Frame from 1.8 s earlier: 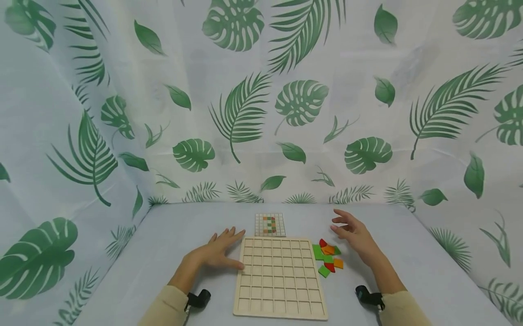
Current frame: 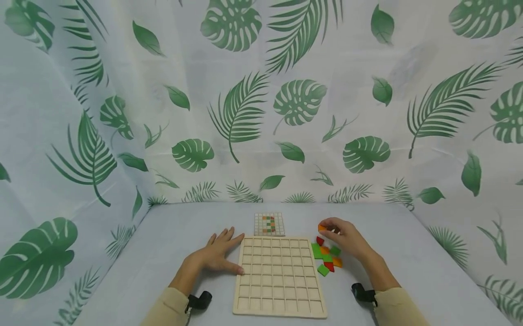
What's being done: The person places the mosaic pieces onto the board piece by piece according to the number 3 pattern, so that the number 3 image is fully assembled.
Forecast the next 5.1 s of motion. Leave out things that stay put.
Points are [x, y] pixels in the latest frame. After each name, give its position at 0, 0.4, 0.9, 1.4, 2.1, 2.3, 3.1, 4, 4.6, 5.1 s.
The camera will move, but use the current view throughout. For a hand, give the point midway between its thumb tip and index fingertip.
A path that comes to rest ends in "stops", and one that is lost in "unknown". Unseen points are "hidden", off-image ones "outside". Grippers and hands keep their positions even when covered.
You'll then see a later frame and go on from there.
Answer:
orange square tile: [322, 228] [301, 225] [287, 231] [276, 236] [268, 248] stops
right hand: [328, 229] [308, 226] [294, 231] [284, 237] [275, 251] [274, 252] [274, 253] [272, 251] [290, 223] [308, 220]

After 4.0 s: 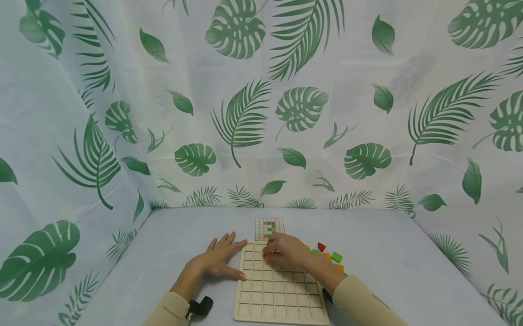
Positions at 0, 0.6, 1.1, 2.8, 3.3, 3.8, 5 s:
right hand: [273, 256] [292, 228] [309, 225] [324, 245] [322, 250] stops

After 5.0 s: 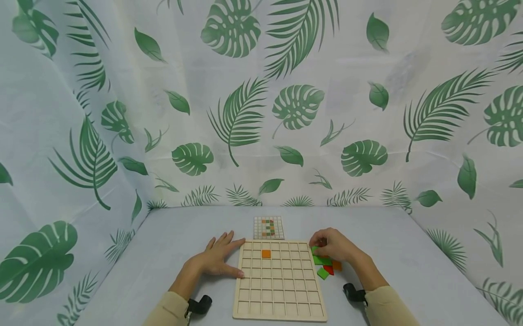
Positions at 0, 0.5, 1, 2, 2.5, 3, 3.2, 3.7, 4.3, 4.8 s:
green square tile: [315, 250] [311, 242] [304, 234] [292, 238] [289, 241] [284, 244] [281, 245] [278, 249] [276, 254] [275, 254]
right hand: [319, 249] [316, 241] [310, 232] [299, 239] [296, 242] [290, 242] [290, 244] [286, 248] [284, 253] [283, 254]

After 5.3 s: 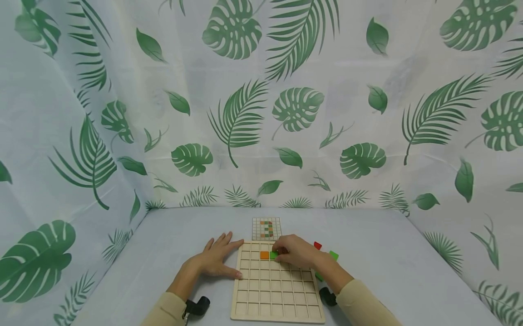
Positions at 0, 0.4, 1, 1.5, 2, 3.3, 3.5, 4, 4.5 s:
right hand: [282, 256] [282, 257] [283, 250] [290, 238] [296, 237] [323, 238] [323, 240] [322, 243] [324, 246]

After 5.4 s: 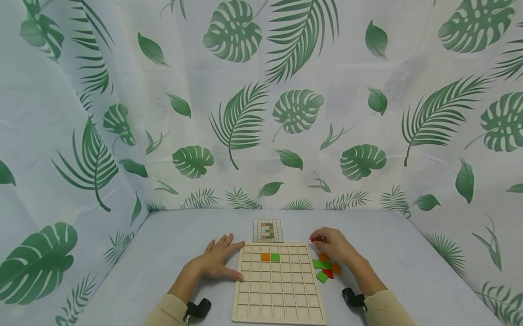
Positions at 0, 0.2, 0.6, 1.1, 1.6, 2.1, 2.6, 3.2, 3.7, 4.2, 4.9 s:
red quarter-circle tile: [314, 239] [310, 240] [303, 242] [294, 244] [289, 249] [285, 254] stops
right hand: [321, 241] [318, 241] [310, 242] [300, 245] [296, 246] [291, 251] [290, 254] [290, 258] [289, 257] [288, 254] [301, 236]

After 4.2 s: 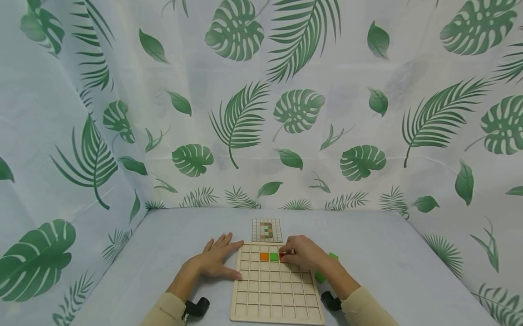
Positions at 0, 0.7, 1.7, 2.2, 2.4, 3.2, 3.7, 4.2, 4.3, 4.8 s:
green square tile: hidden hidden [332, 259] [332, 259] [332, 259] [333, 258] [331, 255] [331, 255] [330, 254] [326, 248]
right hand: [287, 254] [300, 236] [315, 239] [324, 241] [326, 241] [333, 252] [338, 256] [337, 255] [337, 255] [332, 249]

